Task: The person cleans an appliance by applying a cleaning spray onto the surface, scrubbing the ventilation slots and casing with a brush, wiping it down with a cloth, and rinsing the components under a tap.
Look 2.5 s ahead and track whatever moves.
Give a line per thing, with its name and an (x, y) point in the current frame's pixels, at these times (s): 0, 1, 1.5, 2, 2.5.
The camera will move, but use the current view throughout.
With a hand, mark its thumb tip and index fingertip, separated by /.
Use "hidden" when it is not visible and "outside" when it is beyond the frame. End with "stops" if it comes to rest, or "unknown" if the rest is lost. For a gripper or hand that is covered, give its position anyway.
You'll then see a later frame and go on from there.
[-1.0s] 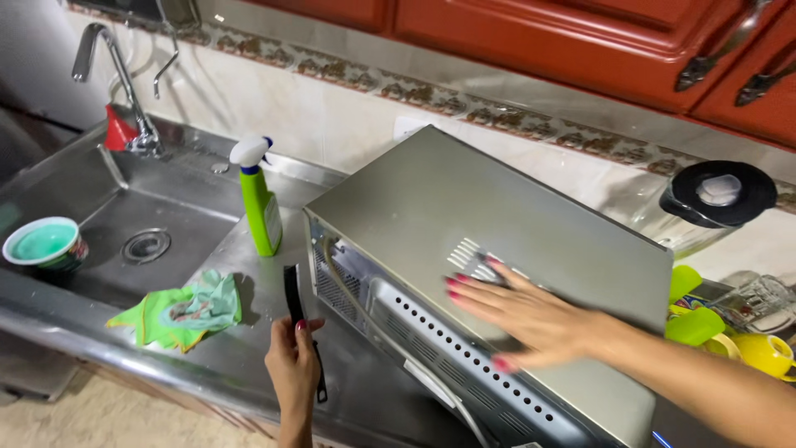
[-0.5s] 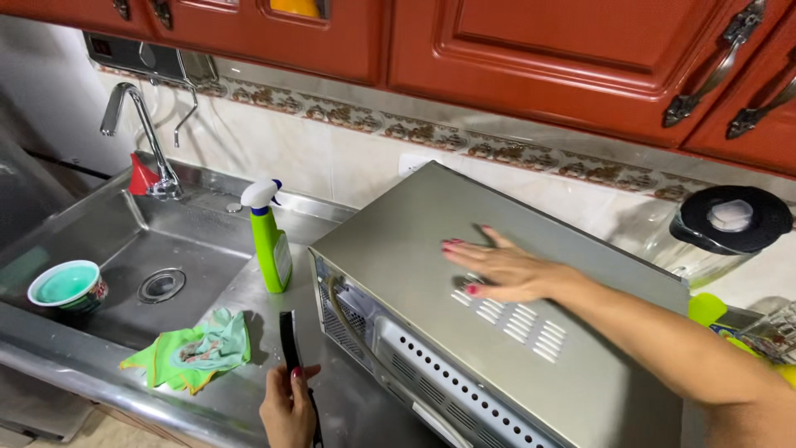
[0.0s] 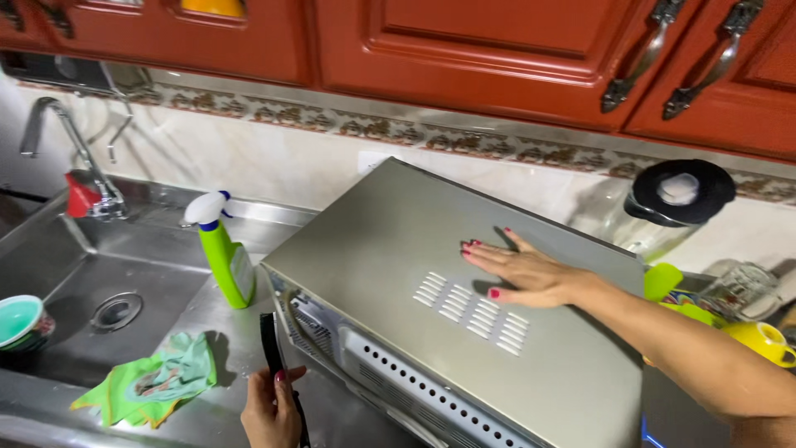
black cleaning brush: (276, 367) (296, 362) (284, 367) (286, 358) (284, 351)
left hand: (280, 374)/(283, 371) (298, 368)/(303, 364) (285, 371)/(299, 371) (291, 367)/(290, 361) (283, 367)/(287, 358)
right hand: (483, 288)/(460, 251) (535, 310)/(514, 262) (525, 297)/(513, 250) (471, 275)/(464, 236) (384, 264)/(382, 233)

